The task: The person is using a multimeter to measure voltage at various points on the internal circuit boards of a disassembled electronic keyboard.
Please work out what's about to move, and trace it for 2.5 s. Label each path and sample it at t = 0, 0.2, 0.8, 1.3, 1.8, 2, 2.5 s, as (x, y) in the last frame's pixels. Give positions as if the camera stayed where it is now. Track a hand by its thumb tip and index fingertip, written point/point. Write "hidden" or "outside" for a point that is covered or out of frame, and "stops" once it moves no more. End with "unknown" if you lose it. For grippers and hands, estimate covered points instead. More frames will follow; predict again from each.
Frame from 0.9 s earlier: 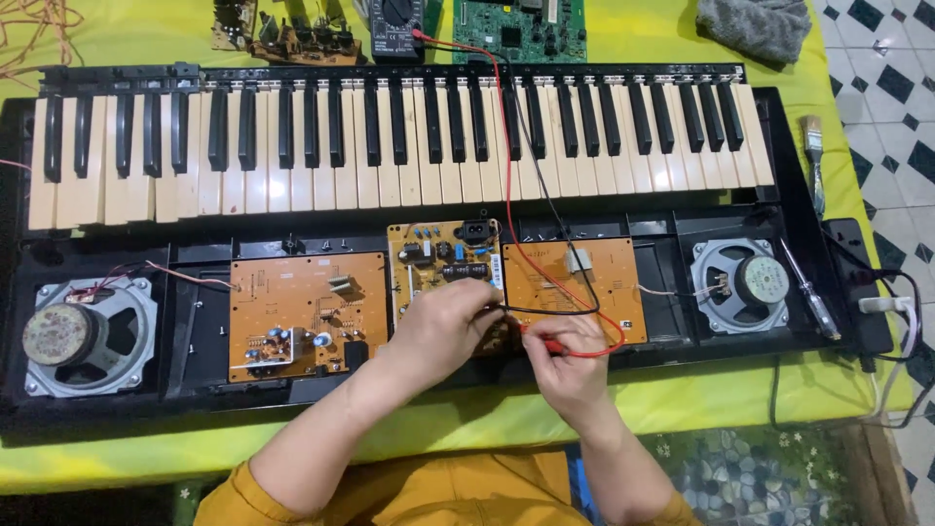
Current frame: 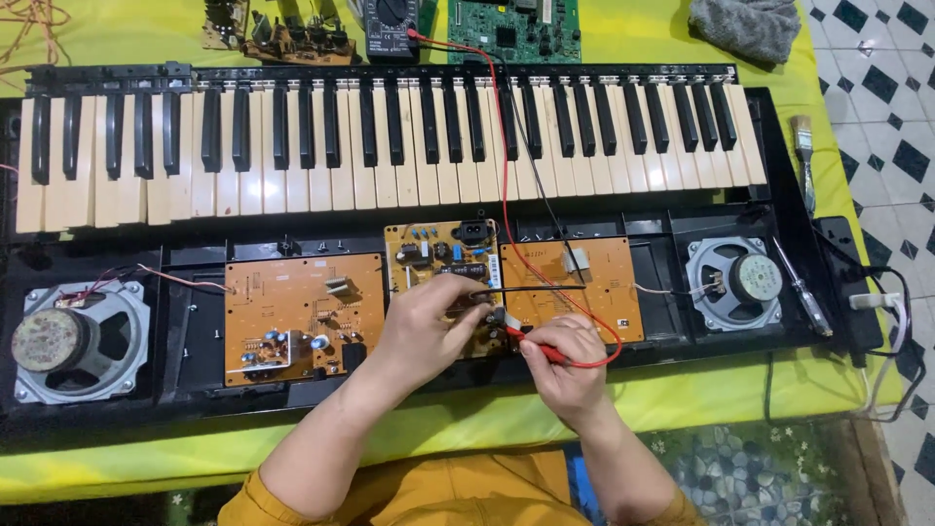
red multimeter probe: (542, 348) (539, 346) (540, 348) (507, 352) stops
right hand: (521, 339)/(526, 342) (522, 338)/(525, 343) (519, 341)/(524, 344) (496, 360)/(498, 358) stops

